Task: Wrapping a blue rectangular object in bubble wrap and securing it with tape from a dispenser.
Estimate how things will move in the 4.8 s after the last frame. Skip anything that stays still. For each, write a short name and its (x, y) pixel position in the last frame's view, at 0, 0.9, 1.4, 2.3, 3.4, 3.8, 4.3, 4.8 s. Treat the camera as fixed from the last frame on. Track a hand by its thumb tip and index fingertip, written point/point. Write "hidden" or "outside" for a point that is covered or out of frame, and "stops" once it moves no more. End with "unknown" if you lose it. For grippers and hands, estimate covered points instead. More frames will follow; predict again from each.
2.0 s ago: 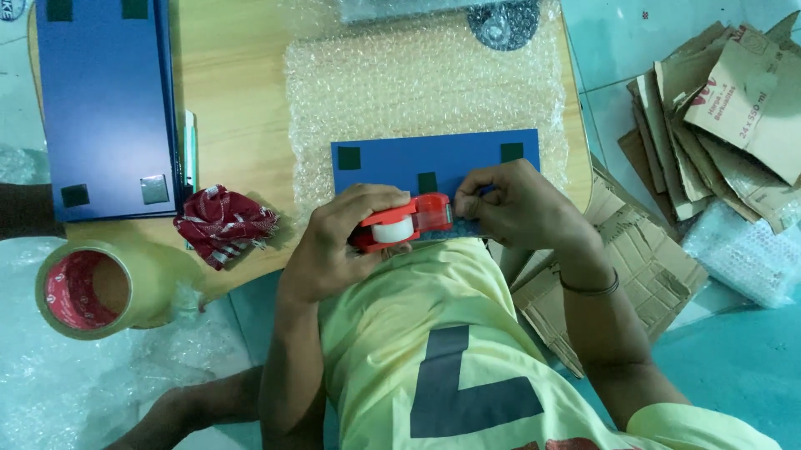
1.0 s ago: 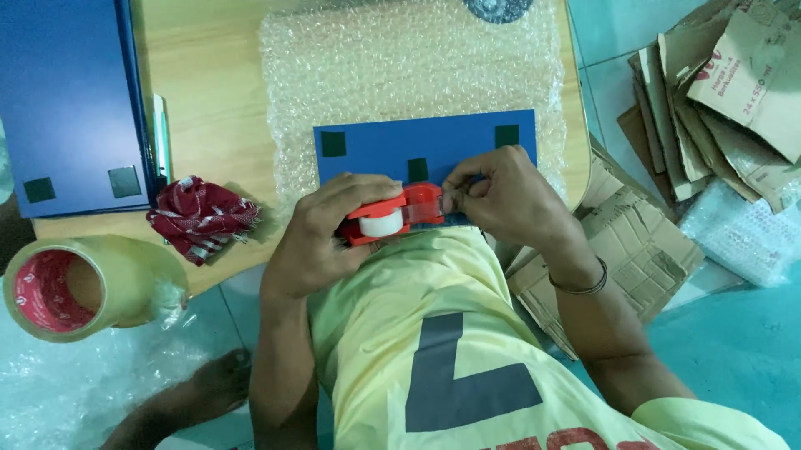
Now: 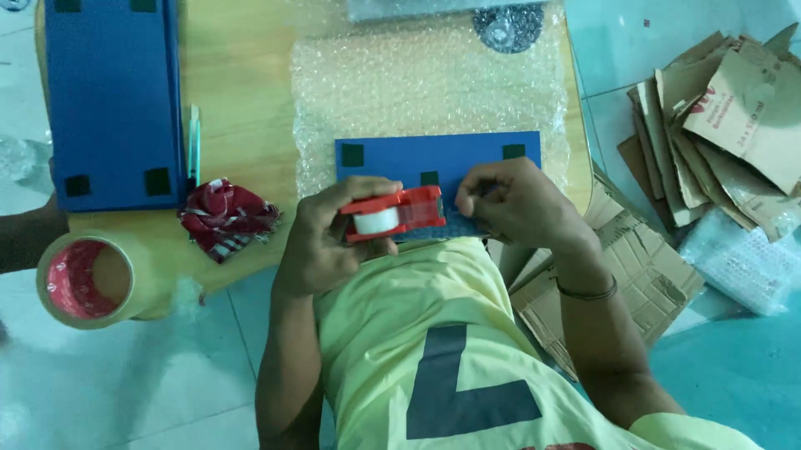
red tape dispenser: (392, 214) (249, 118) (241, 121) stops
small strip of clear tape: (452, 204) (447, 200) (446, 198) (420, 182) (416, 208) (415, 208) (409, 206) hidden
left hand: (405, 254)/(397, 191) (277, 129)/(220, 98) (367, 162)/(363, 141) (408, 186)/(399, 196) (409, 203)/(396, 204) (394, 190)/(385, 199) (400, 177)/(389, 174) (389, 200)/(387, 190)
right hand: (465, 199)/(462, 205) (465, 206)/(467, 134) (463, 202)/(468, 136) (461, 205)/(466, 149) (438, 211)/(447, 179) stops

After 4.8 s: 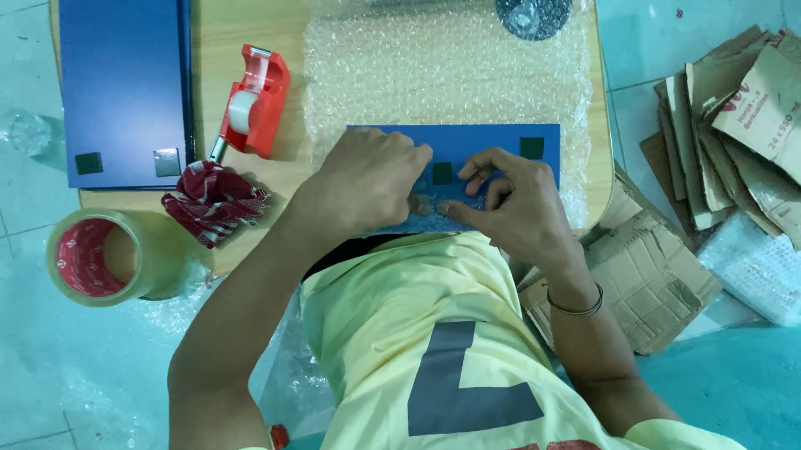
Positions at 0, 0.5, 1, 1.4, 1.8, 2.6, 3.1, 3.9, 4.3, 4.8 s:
red tape dispenser: (255, 103) (255, 103) (255, 103) (255, 103) (255, 103) (369, 163) (401, 184) (394, 201) stops
left hand: (400, 190)/(399, 179) (408, 189)/(393, 183) (403, 163)/(396, 174) (402, 156)/(396, 167) (281, 116)/(238, 104) (351, 204)/(345, 146) (385, 221)/(397, 180) (360, 223)/(375, 192) (350, 221)/(365, 176) (368, 231)/(364, 175)
right hand: (448, 202)/(463, 175) (449, 202)/(464, 176) (448, 202)/(462, 175) (448, 204)/(463, 175) (468, 197)/(480, 186) (446, 173)/(430, 142) (432, 204)/(442, 186) (454, 228)/(455, 221) (459, 232)/(474, 232) (451, 229)/(460, 225)

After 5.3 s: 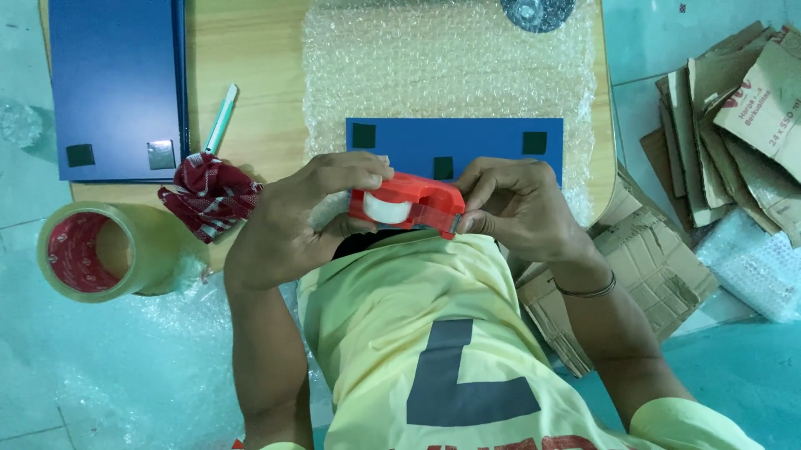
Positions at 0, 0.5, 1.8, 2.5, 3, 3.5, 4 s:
red tape dispenser: (404, 204) (411, 200) (271, 96) (267, 102) stops
small strip of clear tape: hidden hidden (530, 178) (509, 202) (521, 198) (505, 197) (497, 197)
left hand: (375, 226)/(375, 180) (382, 224)/(384, 174) (254, 132)/(238, 69) (522, 213)/(511, 188) (513, 201)/(500, 195) (496, 189)/(485, 200) (484, 199)/(480, 198)
right hand: (460, 226)/(470, 223) (466, 222)/(479, 218) (533, 193)/(598, 122) (508, 217)/(581, 154) (512, 217)/(544, 178) (506, 200)/(524, 181) (506, 203)/(523, 180)

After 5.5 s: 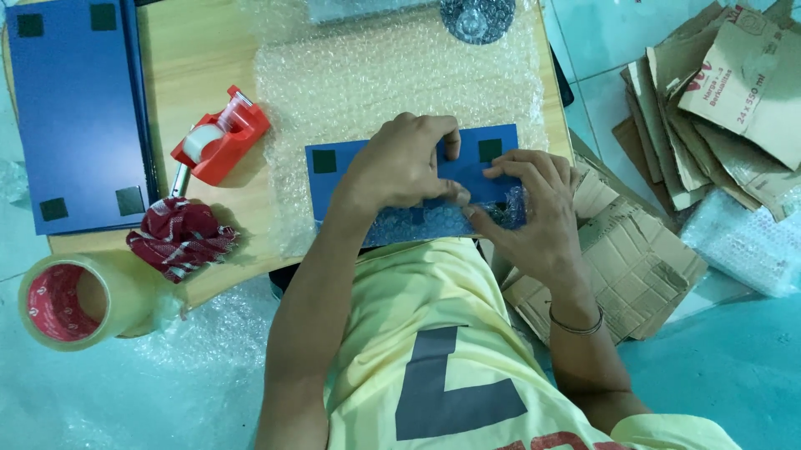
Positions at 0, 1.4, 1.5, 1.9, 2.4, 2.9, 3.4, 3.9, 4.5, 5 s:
small strip of clear tape: (462, 200) (454, 201) (453, 200) (436, 196) stops
left hand: (455, 187)/(449, 162) (451, 185)/(443, 167) (458, 192)/(444, 163) (465, 182)/(459, 153) (274, 232)/(259, 221) (175, 203)/(146, 200) (218, 191)/(123, 169) (339, 269)/(324, 252) (325, 253)/(309, 230) (393, 242)/(402, 219)
right hand: (460, 214)/(486, 168) (465, 209)/(484, 168) (470, 213)/(487, 174) (493, 215)/(509, 178) (479, 245)/(489, 219) (462, 290)/(446, 261) (498, 406)/(458, 381) (495, 268)/(508, 247) (508, 255)/(525, 225) (421, 269)/(416, 243)

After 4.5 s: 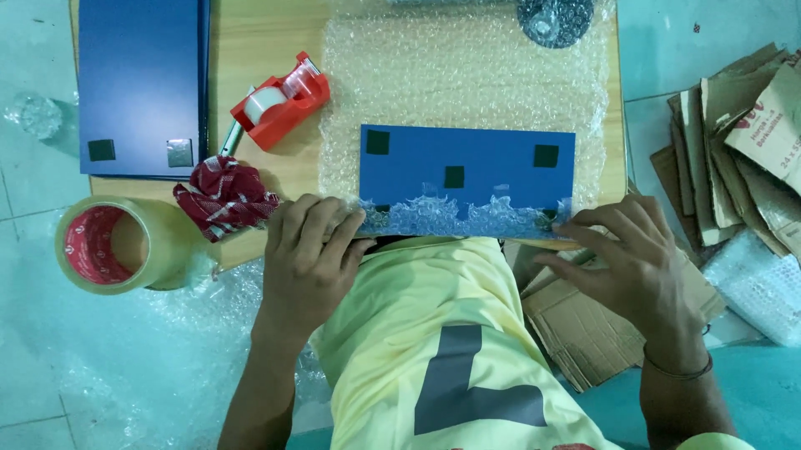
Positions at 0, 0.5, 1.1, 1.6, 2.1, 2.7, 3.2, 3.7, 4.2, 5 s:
blue-backed rectangular mirror: (466, 181) (466, 181) (466, 181) (466, 181) (466, 181) (466, 181) (465, 196) (476, 198) (498, 112) (496, 100)
clear bubble wrap sheet: (464, 101) (464, 101) (464, 101) (464, 101) (464, 101) (464, 101) (465, 112) (463, 115) (491, 77) (481, 70)
left hand: (369, 237)/(359, 211) (443, 233)/(458, 212) (398, 246)/(402, 226) (397, 234)/(395, 215) (391, 235)/(391, 216) (402, 253)/(392, 213) (378, 246)/(392, 216) (386, 243)/(381, 223) (393, 95)/(379, 64) (387, 110)/(345, 101)
right hand: (542, 263)/(564, 236) (456, 267)/(461, 238) (533, 241)/(553, 240) (531, 244)/(541, 229) (552, 251)/(545, 230) (539, 263)/(555, 214) (544, 256)/(541, 223) (583, 228)/(581, 213) (633, 103)/(625, 94) (593, 68)/(599, 59)

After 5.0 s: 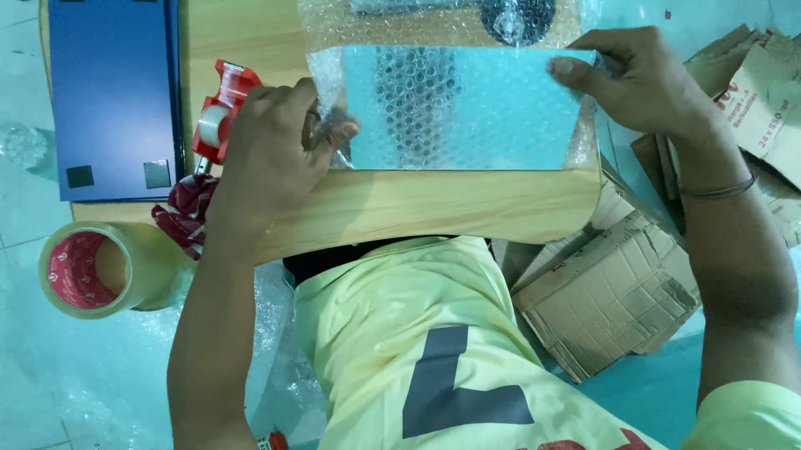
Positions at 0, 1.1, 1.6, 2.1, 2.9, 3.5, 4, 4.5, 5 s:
blue-backed rectangular mirror: (466, 109) (466, 125) (462, 129) (463, 135) (457, 141) stops
clear bubble wrap sheet: (451, 81) (454, 96) (453, 99) (451, 105) (446, 105) (449, 97) (455, 118) (450, 145) (448, 155)
left hand: (359, 125)/(318, 120) (364, 147)/(379, 56) (352, 155)/(372, 72) (354, 157)/(376, 73) (356, 164)/(378, 79) unknown
right hand: (558, 71)/(564, 62) (539, 98)/(561, 69) (545, 99)/(566, 64) (549, 93)/(563, 74) (544, 97)/(572, 39) (576, 9)/outside (544, 113)/(559, 19) (553, 200)/(556, 186) (553, 218)/(548, 195)

